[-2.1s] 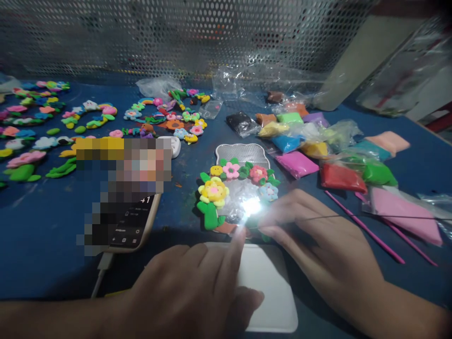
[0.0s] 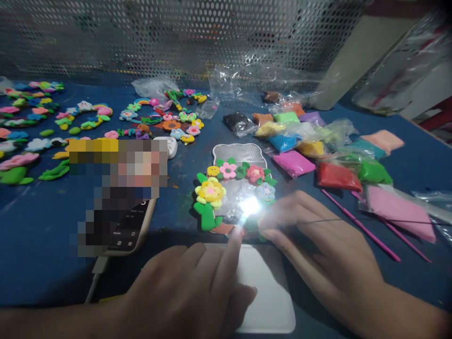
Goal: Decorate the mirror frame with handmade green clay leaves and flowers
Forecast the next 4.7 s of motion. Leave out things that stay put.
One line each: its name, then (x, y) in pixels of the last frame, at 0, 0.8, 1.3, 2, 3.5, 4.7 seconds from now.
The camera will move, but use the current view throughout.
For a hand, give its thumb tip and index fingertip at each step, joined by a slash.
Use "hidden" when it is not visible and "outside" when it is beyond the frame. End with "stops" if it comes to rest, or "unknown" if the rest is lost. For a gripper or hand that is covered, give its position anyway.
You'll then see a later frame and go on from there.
thin metal wire tool: (350, 221) (349, 224) (347, 221) (341, 234) (329, 239) (320, 236)
right hand: (271, 227)/(265, 243) (272, 231)/(266, 241) (272, 229)/(267, 241) (269, 234)/(264, 246) (267, 236)/(263, 252) (267, 233)/(264, 249)

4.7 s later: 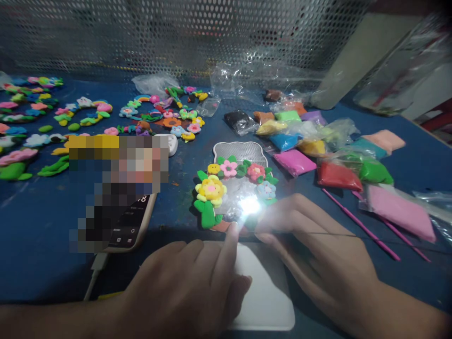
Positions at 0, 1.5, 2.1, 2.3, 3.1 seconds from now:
thin metal wire tool: (321, 234) (323, 249) (368, 242) (421, 199) (310, 237)
bag of green clay: (374, 171) (374, 171) (374, 171) (381, 167) (396, 155)
left hand: (243, 276)/(243, 239) (241, 272)/(242, 239) (245, 276)/(245, 236) (249, 284)/(244, 237) (263, 312)/(228, 329)
right hand: (268, 231)/(265, 246) (271, 231)/(264, 248) (300, 224)/(291, 230) (351, 179)/(329, 180) (388, 161)/(389, 130)

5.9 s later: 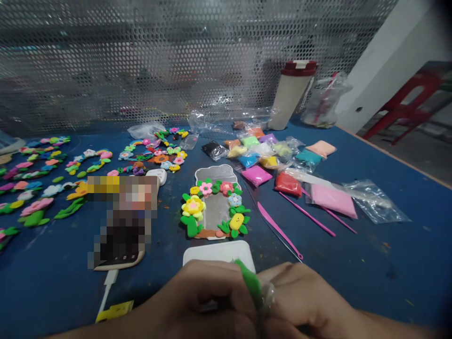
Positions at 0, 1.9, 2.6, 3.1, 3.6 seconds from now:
bag of green clay: (254, 285) (241, 289) (251, 269) (253, 266) (260, 257)
right hand: outside (258, 319)/(300, 333) (245, 292)/(238, 246) (248, 283)/(239, 245) (250, 269)/(247, 236)

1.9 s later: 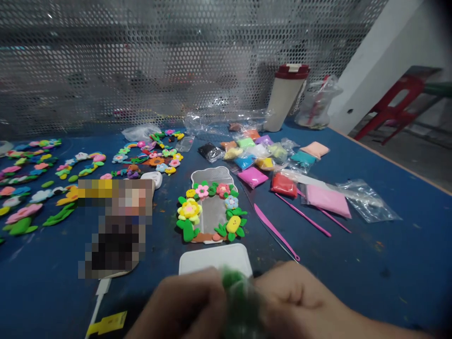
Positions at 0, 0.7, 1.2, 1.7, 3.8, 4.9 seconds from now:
bag of green clay: (239, 297) (249, 274) (252, 271) (257, 262) (305, 176) (307, 175)
right hand: (257, 330)/outside (243, 299)/(236, 251) (247, 289)/(237, 250) (248, 275)/(245, 241) (316, 139)/(311, 154) (253, 236)/(242, 244)

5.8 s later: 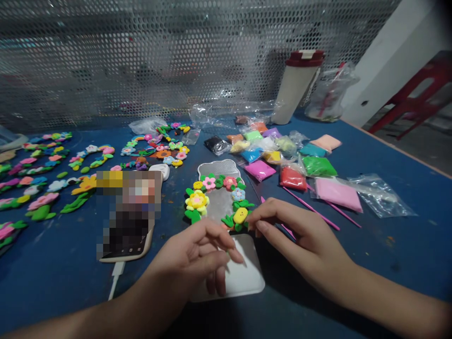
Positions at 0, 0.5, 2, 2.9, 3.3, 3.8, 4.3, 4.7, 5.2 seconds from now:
pink plastic clay knife: (283, 227) (283, 227) (283, 227) (283, 227) (283, 227) (272, 220) (282, 224) (272, 223) (245, 266)
small green clay piece: hidden hidden (251, 254) (241, 260) (237, 262) stops
left hand: (239, 253)/(229, 248) (235, 247)/(229, 241) (230, 288)/(216, 304) (236, 288)/(214, 291) (236, 296)/(211, 293) (233, 297)/(210, 289) (231, 297)/(210, 291) (229, 293)/(211, 291) (238, 294)/(217, 284)
right hand: (260, 223)/(250, 230) (259, 226)/(247, 231) (246, 255)/(251, 261) (238, 270)/(226, 261) (275, 223)/(283, 224) (276, 214)/(282, 224) (267, 208)/(278, 218) (267, 220)/(263, 219) (266, 270)/(237, 268)

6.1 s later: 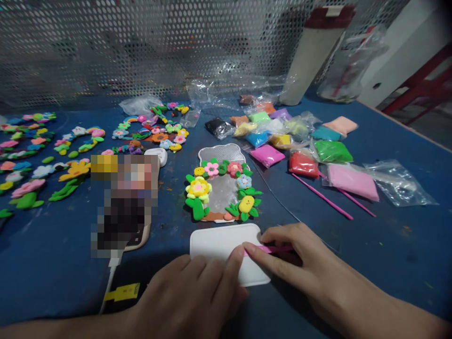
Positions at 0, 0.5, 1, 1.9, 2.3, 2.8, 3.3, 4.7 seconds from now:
pink plastic clay knife: (265, 250) (262, 235) (260, 261) (271, 219) (266, 222) (267, 223) (271, 219) (270, 223)
left hand: (242, 285)/(244, 256) (241, 285)/(233, 240) (240, 282)/(232, 284) (250, 283)/(220, 282) (252, 285)/(220, 283) (251, 282)/(220, 280) (250, 280)/(221, 280) (252, 283)/(223, 283)
right hand: (265, 254)/(252, 250) (291, 241)/(266, 240) (287, 264)/(262, 274) (255, 229)/(253, 244) (254, 234)/(250, 245) (255, 237)/(251, 248) (255, 229)/(258, 248) (255, 236)/(254, 248)

